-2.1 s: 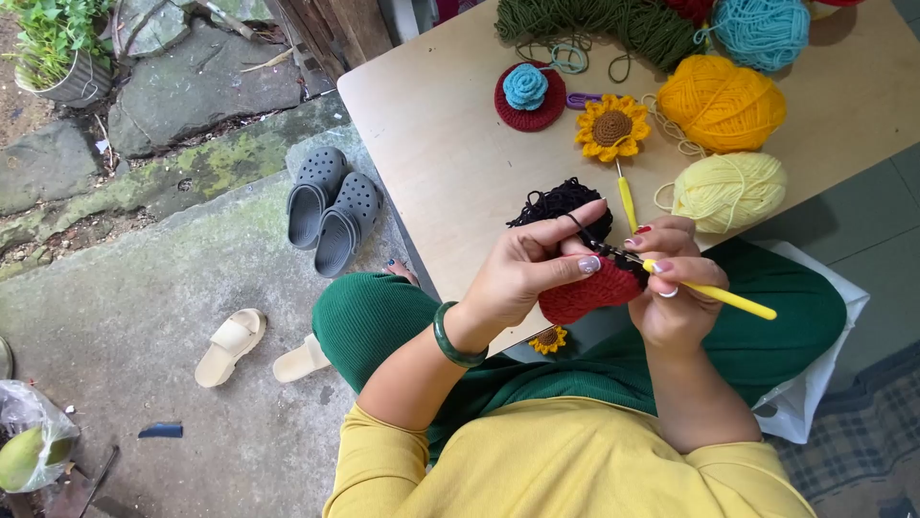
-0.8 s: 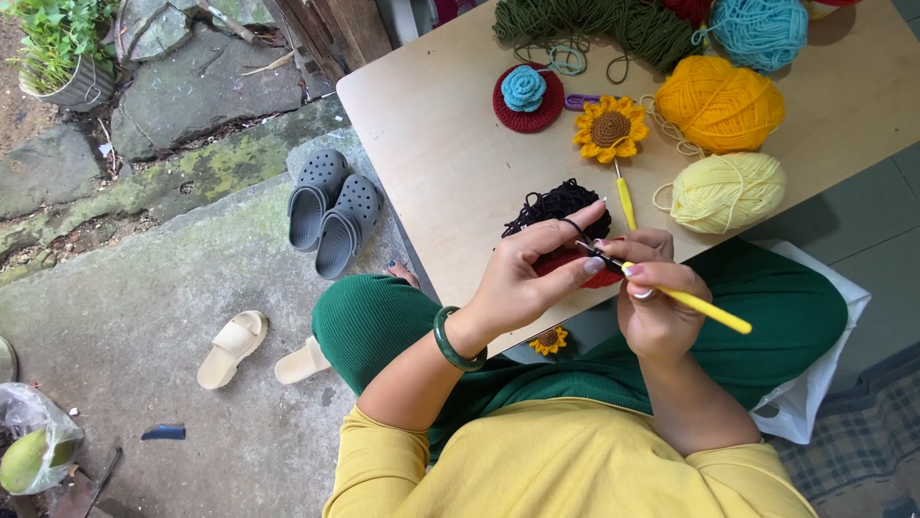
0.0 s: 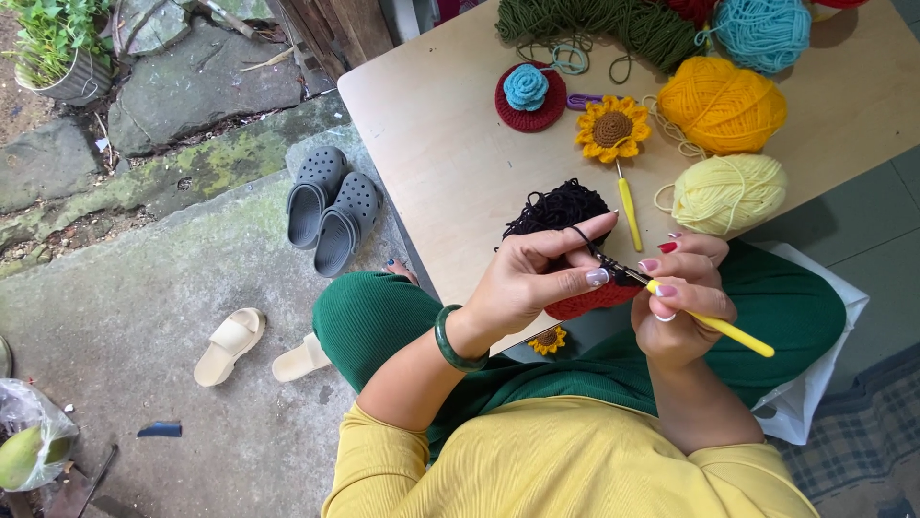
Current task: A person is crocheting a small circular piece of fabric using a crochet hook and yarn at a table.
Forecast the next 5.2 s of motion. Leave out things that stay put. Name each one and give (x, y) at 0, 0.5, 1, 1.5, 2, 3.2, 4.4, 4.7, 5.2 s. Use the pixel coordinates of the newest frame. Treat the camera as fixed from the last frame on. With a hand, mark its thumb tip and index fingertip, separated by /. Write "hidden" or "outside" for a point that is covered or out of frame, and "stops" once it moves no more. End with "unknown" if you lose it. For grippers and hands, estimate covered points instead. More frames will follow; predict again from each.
yellow-handled crochet hook: (704, 317) (727, 280) (721, 278) (681, 283) (696, 295) (703, 301) (650, 313) (704, 311) (730, 264)
red crocheted circle with black edging: (591, 295) (589, 295) (561, 319) (589, 291) (577, 310) (583, 302) (578, 278) (583, 326) (563, 318)
left hand: (607, 279)/(610, 216) (597, 280)/(604, 223) (597, 298)/(614, 240) (612, 278)/(611, 212) (596, 283)/(603, 210) (605, 282)/(603, 196) (610, 288)/(623, 225) (608, 297)/(624, 208) (577, 296)/(622, 237)
right hand: (658, 308)/(653, 296) (688, 283)/(676, 279) (674, 286)/(661, 282) (641, 278)/(627, 267) (648, 294)/(641, 292) (645, 290)/(646, 285) (607, 287)/(607, 290) (646, 304)/(654, 302) (694, 277)/(699, 265)

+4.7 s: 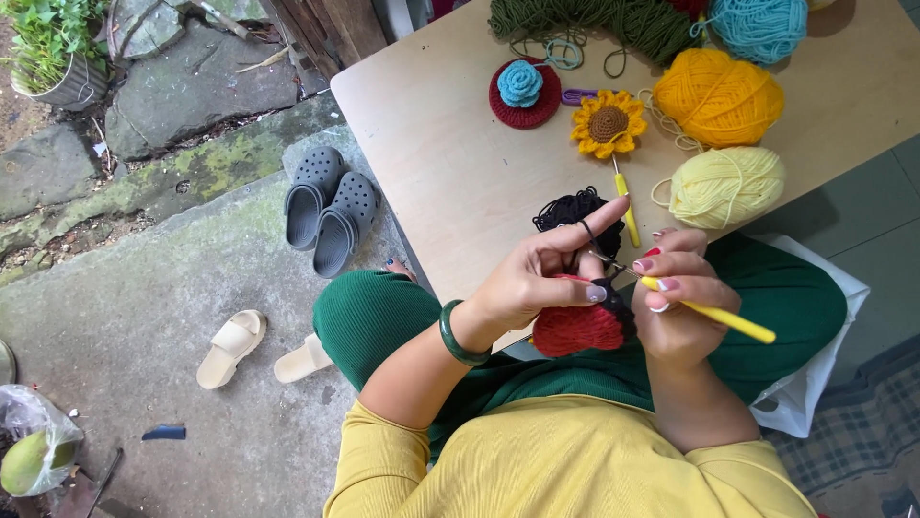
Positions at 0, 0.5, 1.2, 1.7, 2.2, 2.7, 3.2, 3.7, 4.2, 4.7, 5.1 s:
yellow-handled crochet hook: (701, 307) (727, 259) (720, 244) (715, 216) (725, 221) (701, 267) (682, 310) (710, 308) (710, 234) (682, 291) (692, 269)
red crocheted circle with black edging: (581, 324) (560, 316) (608, 269) (579, 260) (570, 263) (570, 254) (585, 274) (573, 281) (577, 260) (566, 292) (580, 264)
left hand: (605, 294)/(620, 204) (574, 294)/(618, 233) (613, 273)/(612, 193) (593, 252)/(594, 195) (582, 249)/(593, 208) (580, 250)/(587, 212) (602, 268)/(590, 180) (590, 275)/(597, 193) (603, 261)/(615, 205) (595, 281)/(618, 221) (601, 263)/(612, 209)
right hand: (643, 300)/(651, 298) (692, 272)/(696, 260) (691, 237)/(691, 231) (684, 222)/(674, 217) (656, 228)/(658, 229) (628, 263)/(635, 257) (619, 280)/(631, 275) (648, 299)/(652, 286) (676, 238)/(664, 234) (621, 290)/(615, 282) (648, 263)/(637, 255)

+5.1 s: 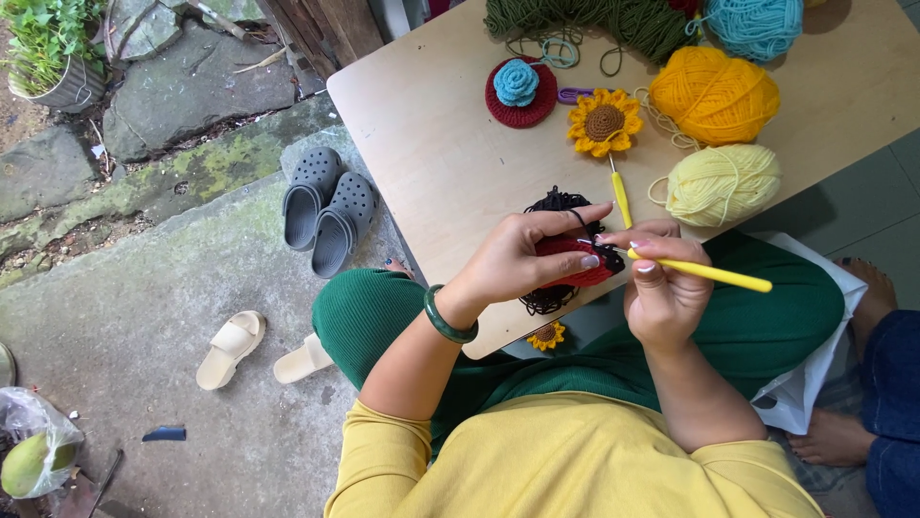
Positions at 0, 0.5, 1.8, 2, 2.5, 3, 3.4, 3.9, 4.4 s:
yellow-handled crochet hook: (690, 268) (691, 284) (716, 260) (693, 266) (715, 238) (698, 238) (681, 262) (680, 291) (694, 284)
red crocheted circle with black edging: (578, 263) (585, 287) (563, 289) (580, 295) (589, 252) (582, 263) (578, 288) (583, 291) (557, 291)
left hand: (599, 262)/(610, 208) (611, 271)/(617, 214) (587, 281)/(607, 241) (599, 270)/(614, 234) (605, 281)/(617, 212) (601, 261)/(604, 205) (597, 260)/(600, 207) (607, 270)/(604, 206) (584, 271)/(601, 217)
right hand: (646, 261)/(635, 253) (647, 283)/(641, 270) (682, 268)/(670, 261) (650, 262)/(642, 255) (691, 238)/(679, 232) (667, 232)/(654, 228) (638, 258)/(628, 253) (642, 279)/(633, 278) (650, 279)/(643, 270)

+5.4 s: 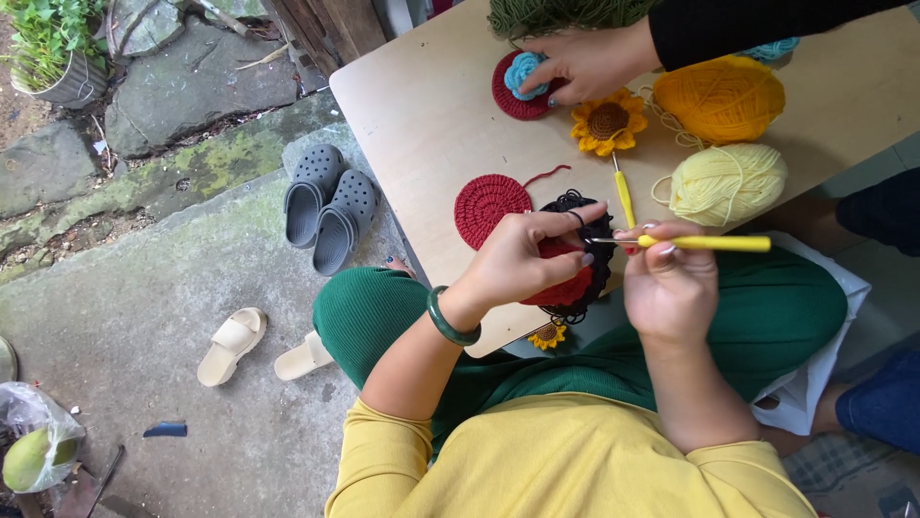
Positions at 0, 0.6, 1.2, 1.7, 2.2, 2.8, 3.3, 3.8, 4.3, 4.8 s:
yellow-handled crochet hook: (693, 242) (691, 228) (686, 217) (682, 255) (713, 256) (680, 291) (711, 278) (720, 270) (695, 263) (694, 262)
left hand: (587, 264)/(603, 215) (598, 264)/(605, 206) (593, 258)/(600, 197) (595, 247)/(594, 196) (599, 245)/(598, 214) (589, 236)/(587, 204) (592, 243)/(592, 214) (595, 247)/(595, 224) (587, 233)/(586, 194) (589, 238)/(578, 178)
right hand: (666, 249)/(650, 238) (670, 231)/(652, 224) (663, 221)/(643, 213) (645, 244)/(630, 233) (685, 254)/(664, 244) (650, 273)/(638, 269) (678, 275)/(665, 259) (690, 267)/(673, 253) (656, 259)/(640, 249) (658, 258)/(641, 246)

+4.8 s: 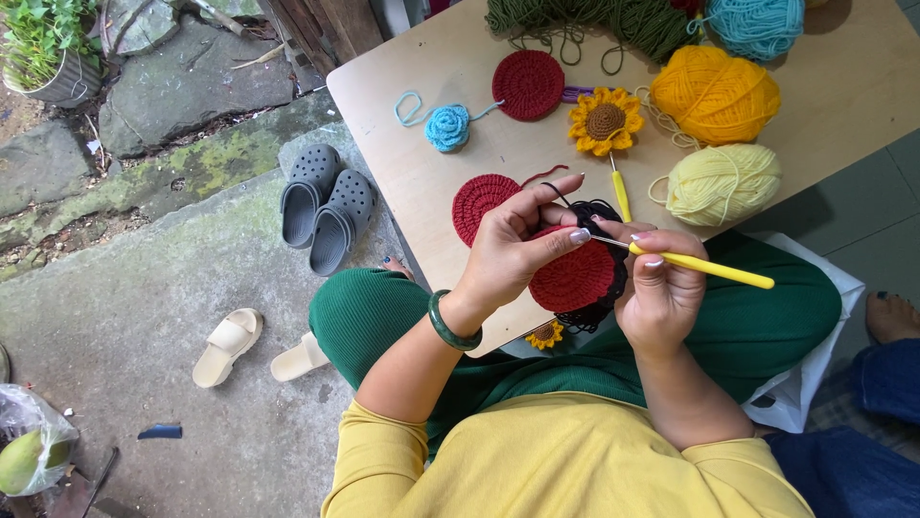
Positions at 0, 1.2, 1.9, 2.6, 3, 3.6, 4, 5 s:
yellow-handled crochet hook: (691, 262) (679, 226) (682, 220) (685, 216) (668, 244) (683, 220) (671, 218) (674, 234)
red crocheted circle with black edging: (576, 275) (559, 231) (564, 250) (563, 252) (559, 250) (561, 262) (562, 254) (558, 261)
left hand: (587, 238)/(576, 179) (559, 190)/(553, 166) (569, 205)/(571, 190) (569, 208)/(575, 197) (563, 203)/(570, 194) (569, 211)/(579, 208) (560, 199)/(573, 196) (561, 219)/(572, 227)
right hand: (656, 258)/(638, 246) (661, 222)/(643, 210) (652, 217)/(632, 207) (657, 216)/(635, 208) (628, 240)/(612, 223) (654, 219)/(633, 213) (654, 217)/(635, 209) (638, 238)/(623, 230)

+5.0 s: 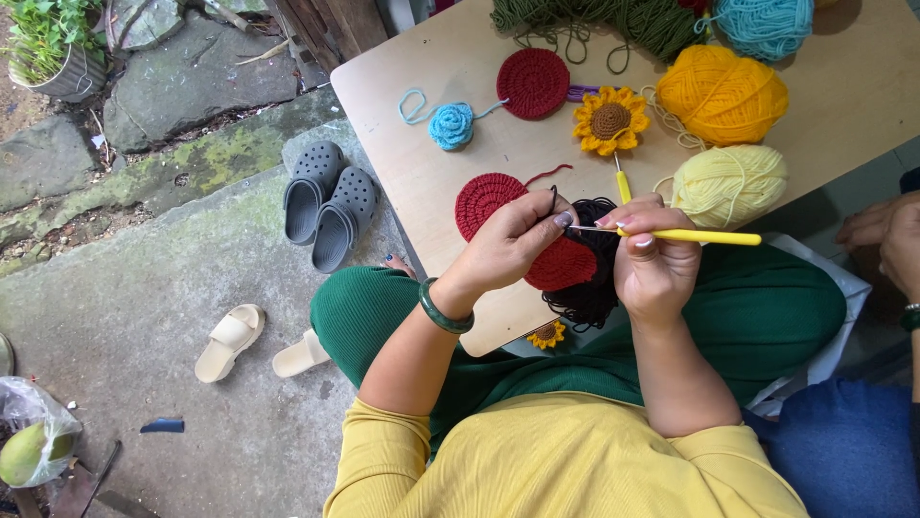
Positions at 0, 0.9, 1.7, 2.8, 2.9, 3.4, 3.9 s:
yellow-handled crochet hook: (680, 235) (666, 260) (672, 252) (676, 225) (682, 223) (703, 242) (686, 280)
left hand: (566, 218)/(577, 226) (567, 208)/(584, 204) (578, 233)/(582, 213) (579, 235)/(582, 231) (578, 232)/(584, 224) (577, 229)/(586, 185) (576, 230)/(580, 183)
right hand: (643, 237)/(628, 230) (629, 243)/(626, 237) (640, 244)/(639, 236) (661, 234)/(641, 227) (664, 236)/(645, 228) (667, 249)/(648, 242) (633, 269)/(623, 256)

